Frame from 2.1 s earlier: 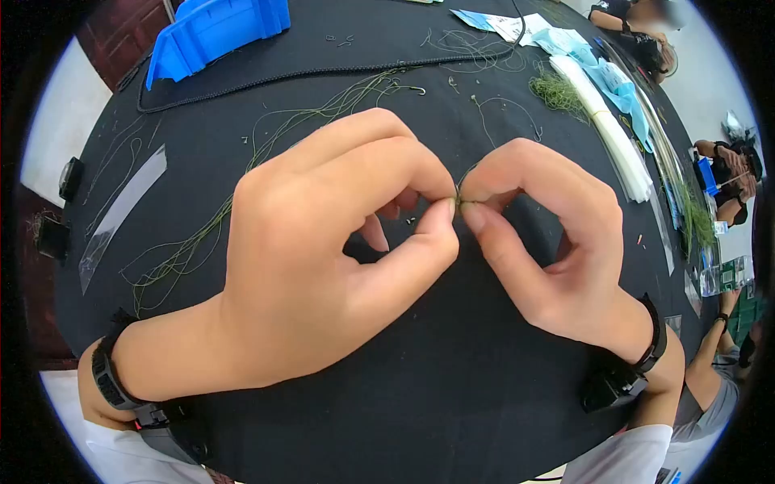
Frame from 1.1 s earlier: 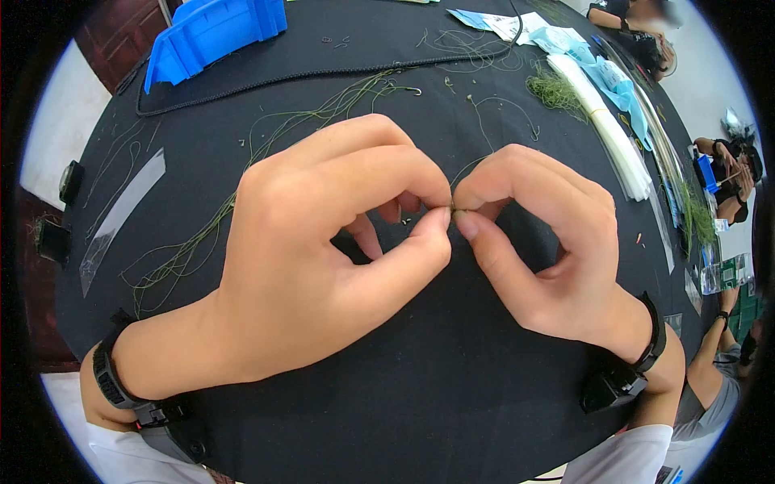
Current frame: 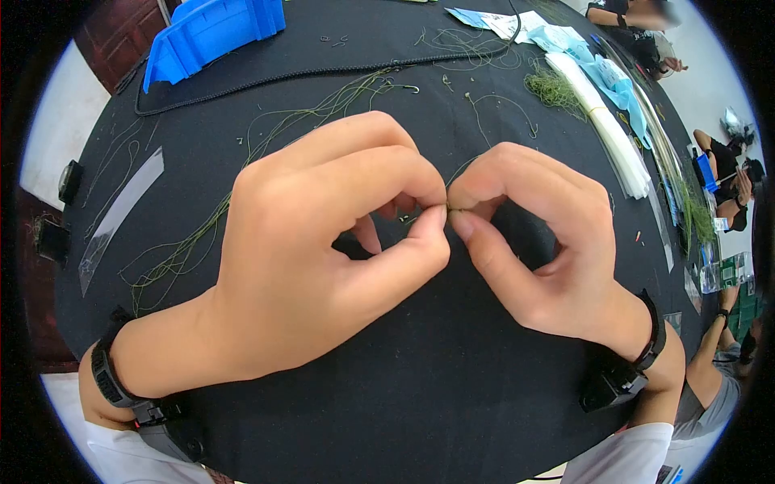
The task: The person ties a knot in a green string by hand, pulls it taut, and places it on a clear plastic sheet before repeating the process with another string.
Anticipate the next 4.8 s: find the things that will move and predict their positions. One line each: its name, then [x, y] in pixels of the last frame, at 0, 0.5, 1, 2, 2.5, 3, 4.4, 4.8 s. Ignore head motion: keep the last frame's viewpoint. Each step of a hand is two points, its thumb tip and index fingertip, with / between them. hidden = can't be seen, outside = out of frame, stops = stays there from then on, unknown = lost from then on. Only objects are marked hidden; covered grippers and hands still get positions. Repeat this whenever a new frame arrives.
left hand: [412, 214]/[426, 201] [420, 199]/[432, 183] [418, 211]/[432, 198] [404, 221]/[424, 206] [411, 198]/[445, 178] [417, 201]/[434, 190] [426, 193]/[421, 193] [427, 211]/[425, 202]
right hand: [480, 220]/[471, 213] [480, 210]/[474, 200] [481, 214]/[476, 209] [482, 225]/[468, 213] [484, 219]/[478, 210] [469, 204]/[468, 200] [467, 214]/[468, 202] [478, 213]/[474, 205]

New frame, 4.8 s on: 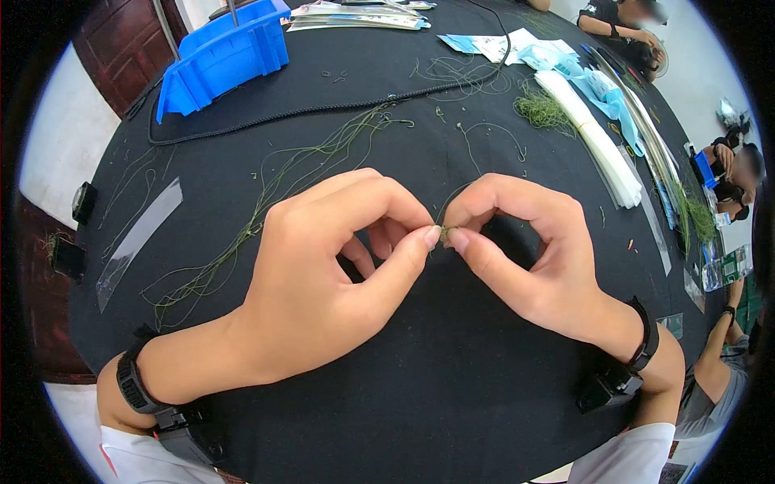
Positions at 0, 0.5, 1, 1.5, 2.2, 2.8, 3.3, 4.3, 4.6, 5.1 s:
left hand: [419, 239]/[416, 232] [421, 227]/[413, 232] [428, 222]/[417, 230] [428, 227]/[416, 231] [418, 233]/[428, 220] [420, 232]/[424, 224] [406, 239]/[420, 229] [409, 232]/[418, 225] [416, 242]/[425, 229] [412, 239]/[424, 223]
right hand: [463, 239]/[459, 233] [467, 233]/[466, 218] [455, 234]/[449, 225] [456, 233]/[452, 227] [455, 236]/[453, 224] [452, 235]/[452, 225] [453, 245]/[461, 239] [453, 233]/[451, 230] [453, 244]/[454, 242] [452, 249]/[453, 249]

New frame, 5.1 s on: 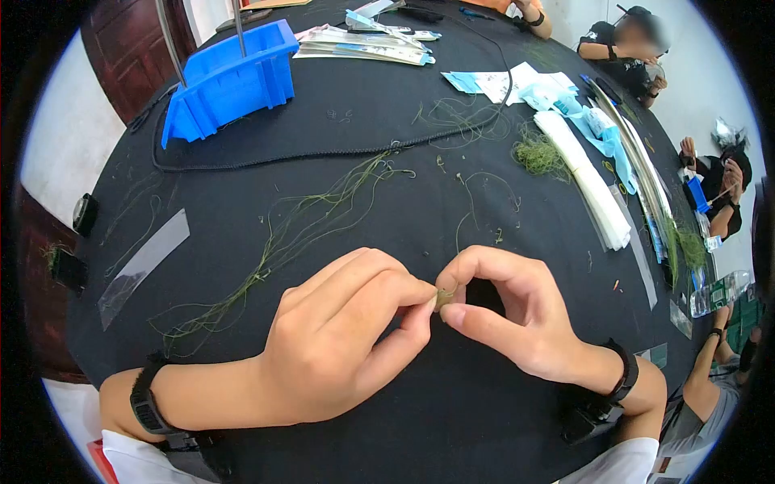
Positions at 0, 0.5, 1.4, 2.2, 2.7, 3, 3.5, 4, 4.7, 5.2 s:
right hand: [446, 310]/[446, 309] [451, 317]/[451, 316] [456, 328]/[464, 327] [461, 323]/[461, 323] [448, 329]/[448, 332] [448, 320]/[443, 321] [449, 303]/[441, 303] [452, 308]/[448, 304] [448, 330]/[455, 331] [455, 328]/[465, 329]

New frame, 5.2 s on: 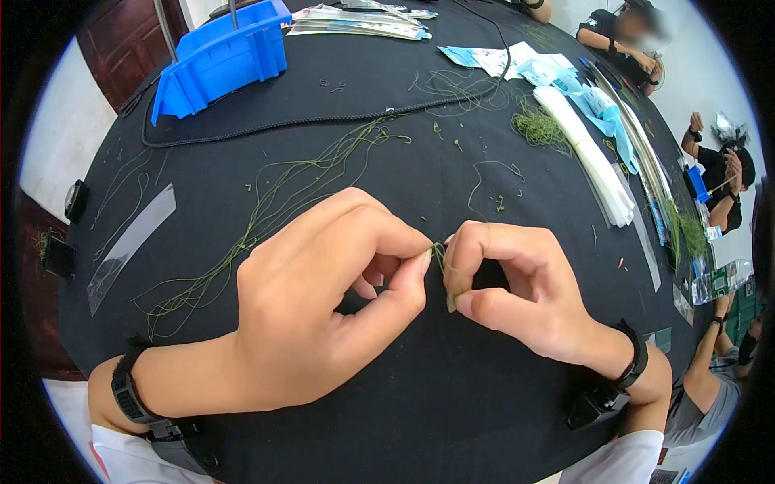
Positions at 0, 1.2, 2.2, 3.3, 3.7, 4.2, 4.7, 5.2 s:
green string with a small knot: [440, 249] [461, 226] [458, 237] [456, 264] [455, 263] [454, 269] [451, 249] [450, 241]
left hand: [401, 260]/[414, 253] [394, 249]/[408, 239] [395, 250]/[405, 243] [412, 275]/[423, 258] [410, 273]/[425, 260] [412, 277]/[426, 265] [409, 260]/[418, 251] [400, 243]/[410, 227]
right hand: [457, 297]/[468, 299] [543, 196]/[540, 182] [535, 239]/[550, 228] [483, 287]/[496, 283] [468, 269]/[471, 265] [462, 272]/[462, 257] [492, 263]/[450, 216] [474, 290]/[461, 292]

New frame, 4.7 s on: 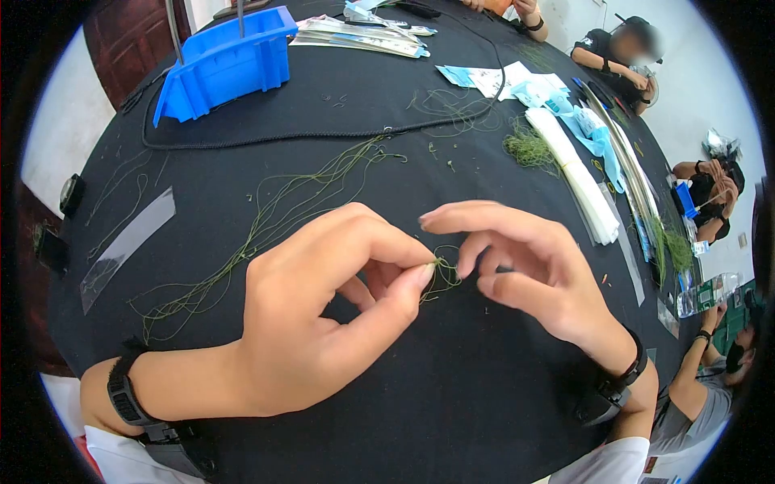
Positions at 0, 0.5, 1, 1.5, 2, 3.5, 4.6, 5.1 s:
green string with a small knot: [443, 266] [443, 259] [456, 269] [442, 256] [456, 273] [464, 275] [488, 236] [496, 253]
left hand: [405, 275]/[414, 268] [398, 260]/[407, 246] [395, 262]/[405, 246] [396, 266]/[410, 253] [405, 275]/[419, 263] [411, 294]/[428, 282] [407, 286]/[415, 283] [424, 300]/[426, 301]
right hand: [480, 280]/[443, 236] [463, 304]/[451, 306] [492, 258]/[482, 254] [444, 313]/[450, 299] [491, 285]/[501, 276] [510, 234]/[484, 199] [623, 129]/[610, 108] [626, 126]/[614, 110]

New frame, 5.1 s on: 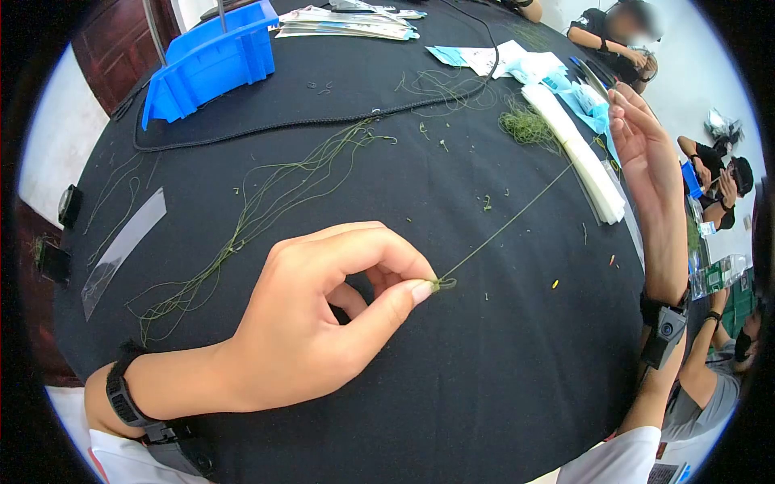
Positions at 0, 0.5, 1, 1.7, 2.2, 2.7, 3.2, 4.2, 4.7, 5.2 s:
green string with a small knot: [494, 235] [494, 235] [488, 234] [432, 287] [439, 279] [435, 278] [437, 270] [435, 266] [434, 268] [446, 261]
left hand: [414, 287]/[417, 289] [415, 289]/[415, 288] [410, 290]/[415, 286] [412, 296]/[419, 285] [412, 291]/[417, 282] [408, 287]/[414, 277] [415, 276]/[408, 273] [416, 274]/[411, 273] [404, 276]/[406, 270] [404, 273]/[411, 262]
right hand: [626, 98]/[613, 82] [616, 102]/[605, 90] [551, 135]/[550, 121] [444, 285]/[455, 288] [459, 276]/[457, 279] [457, 282]/[458, 274] [460, 274]/[455, 257] [462, 268]/[450, 257] [472, 262]/[448, 257] [475, 256]/[466, 251]

